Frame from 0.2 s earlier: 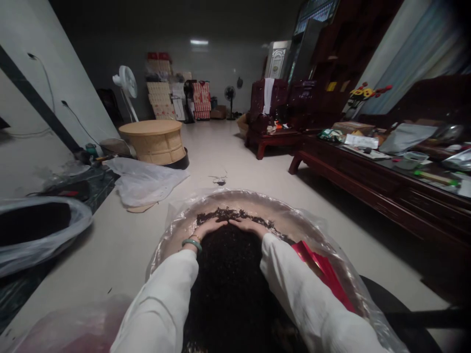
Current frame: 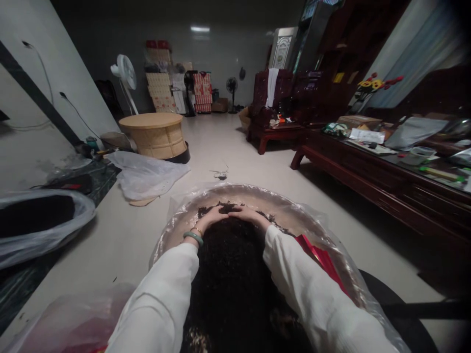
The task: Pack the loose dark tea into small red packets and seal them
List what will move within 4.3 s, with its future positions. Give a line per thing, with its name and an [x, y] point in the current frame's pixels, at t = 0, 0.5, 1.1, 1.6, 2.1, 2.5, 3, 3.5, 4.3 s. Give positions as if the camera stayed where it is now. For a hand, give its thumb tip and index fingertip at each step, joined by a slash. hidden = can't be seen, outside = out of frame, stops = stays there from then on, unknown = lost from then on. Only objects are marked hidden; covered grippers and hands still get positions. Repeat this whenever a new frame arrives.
pile of loose dark tea: [232, 275] [237, 299] [234, 291] [238, 304] [239, 307] [240, 306] [242, 316] [241, 307] [244, 307]
left hand: [229, 216]/[228, 209] [230, 231]/[232, 214] [210, 281]/[208, 235] [211, 291]/[207, 239] [230, 283]/[221, 237] [229, 271]/[231, 243] [233, 264]/[237, 250] [229, 301]/[217, 246] [232, 272]/[233, 244]
right hand: [229, 214]/[229, 211] [237, 225]/[230, 220] [254, 240]/[232, 223] [261, 264]/[244, 230] [245, 279]/[238, 232] [239, 269]/[226, 242] [241, 263]/[231, 253] [252, 296]/[244, 239] [258, 262]/[251, 236]

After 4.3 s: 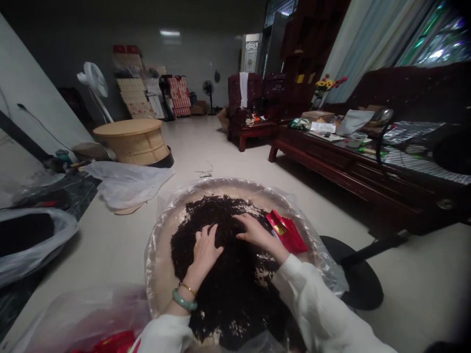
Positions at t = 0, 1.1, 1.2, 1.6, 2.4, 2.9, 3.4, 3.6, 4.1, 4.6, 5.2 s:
pile of loose dark tea: [227, 265] [218, 256] [218, 256] [218, 256] [218, 256] [218, 256] [218, 256] [218, 256] [217, 259] [211, 250] [211, 250]
small red tea packet: [283, 229] [234, 262] [230, 270] [224, 271] [223, 277] [220, 281] [206, 270] [205, 269] [206, 264] [210, 255] [209, 256]
left hand: [218, 247]/[217, 225] [226, 264]/[233, 272] [223, 267]/[228, 278] [218, 269]/[223, 274] [225, 285]/[224, 260] [218, 285]/[221, 262] [207, 274]/[203, 256] [207, 273]/[202, 256] [207, 269]/[203, 253] [213, 260]/[209, 243] [215, 258]/[208, 242]
right hand: [238, 235]/[231, 216] [240, 255]/[236, 243] [237, 257]/[227, 248] [227, 274]/[228, 280] [221, 272]/[220, 282] [216, 264]/[206, 284] [226, 261]/[219, 222] [227, 259]/[211, 225] [225, 240]/[215, 232] [222, 247]/[213, 245] [219, 250]/[209, 237]

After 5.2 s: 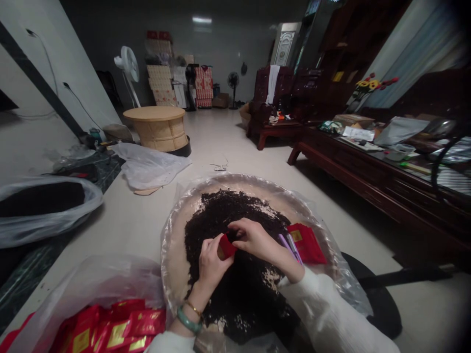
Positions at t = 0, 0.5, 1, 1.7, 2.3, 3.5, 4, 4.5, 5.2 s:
small red tea packet: [226, 248] [223, 253] [225, 258] [234, 261] [227, 273] [242, 280] [239, 273] [236, 273] [240, 282]
purple heat sealer: [291, 249] [291, 249] [291, 249] [291, 249] [291, 249] [291, 249] [290, 246] [289, 244] [250, 259]
left hand: [228, 250]/[223, 234] [228, 253]/[220, 236] [229, 257]/[221, 242] [238, 279]/[235, 267] [237, 277]/[237, 261] [250, 310]/[248, 288] [251, 281]/[246, 270] [246, 275]/[244, 267] [254, 283]/[248, 275]
right hand: [235, 243]/[226, 229] [234, 255]/[229, 250] [238, 260]/[235, 250] [239, 255]/[236, 251] [242, 283]/[232, 278] [236, 247]/[254, 260] [272, 240]/[275, 231] [284, 246]/[289, 242] [247, 269]/[242, 258]

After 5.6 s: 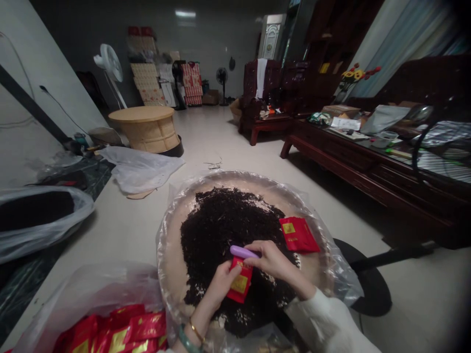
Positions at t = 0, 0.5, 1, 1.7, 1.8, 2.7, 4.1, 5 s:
purple heat sealer: [246, 254] [247, 256] [247, 254] [247, 257] [247, 258] [247, 259] [286, 257] [286, 257]
left hand: [243, 266]/[244, 267] [237, 261]/[243, 264] [249, 277]/[245, 268] [242, 254]/[245, 253] [242, 254]/[245, 254] [241, 254]/[244, 255] [238, 254]/[242, 260] [245, 259]/[246, 261]
right hand: [244, 262]/[241, 259] [246, 272]/[242, 251] [244, 261]/[241, 257] [244, 266]/[238, 257] [244, 267]/[238, 258] [244, 266]/[240, 264] [248, 250]/[254, 263] [292, 239]/[294, 236]

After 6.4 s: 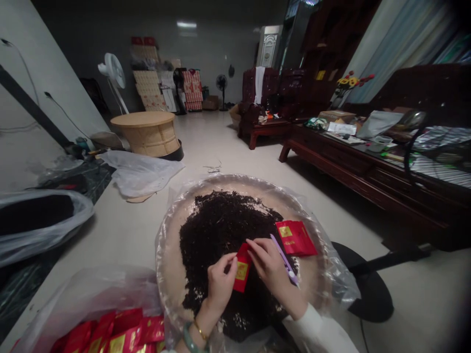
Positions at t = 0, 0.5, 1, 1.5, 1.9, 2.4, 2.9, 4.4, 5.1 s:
small red tea packet: [242, 268] [241, 272] [240, 272] [238, 274] [240, 284] [237, 290] [240, 289] [244, 278] [236, 291]
left hand: [238, 259]/[239, 256] [233, 259]/[237, 257] [232, 258]/[234, 257] [233, 258]/[236, 257] [239, 258]/[241, 274] [233, 258]/[239, 271] [234, 259]/[239, 269] [241, 272]/[245, 277] [245, 278]/[247, 285]
right hand: [253, 251]/[245, 238] [252, 253]/[247, 243] [251, 258]/[248, 244] [253, 254]/[247, 252] [251, 256]/[245, 257] [249, 263]/[242, 263] [252, 267]/[239, 261] [239, 285]/[241, 287] [232, 297]/[234, 307]

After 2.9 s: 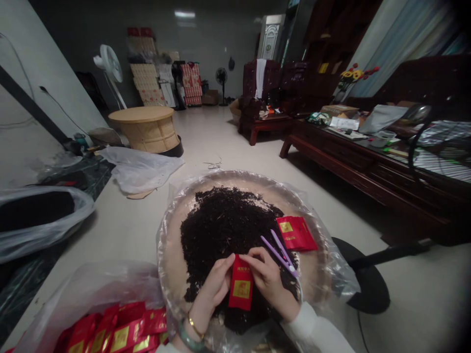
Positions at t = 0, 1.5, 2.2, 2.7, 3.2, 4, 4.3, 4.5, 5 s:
small red tea packet: [241, 283] [245, 273] [237, 285] [228, 273] [230, 269] [196, 252] [197, 253] [199, 253] [202, 252]
left hand: [235, 254]/[240, 264] [241, 267]/[246, 272] [246, 273]/[248, 279] [213, 254]/[215, 261] [232, 271]/[233, 252] [199, 254]/[193, 243] [200, 255]/[194, 243] [202, 255]/[197, 243] [205, 254]/[198, 242]
right hand: [252, 262]/[239, 256] [240, 279]/[242, 281] [233, 291]/[235, 301] [241, 261]/[224, 269] [228, 254]/[220, 273] [211, 279]/[201, 245] [210, 278]/[205, 266] [210, 273]/[207, 261] [215, 263]/[220, 262]

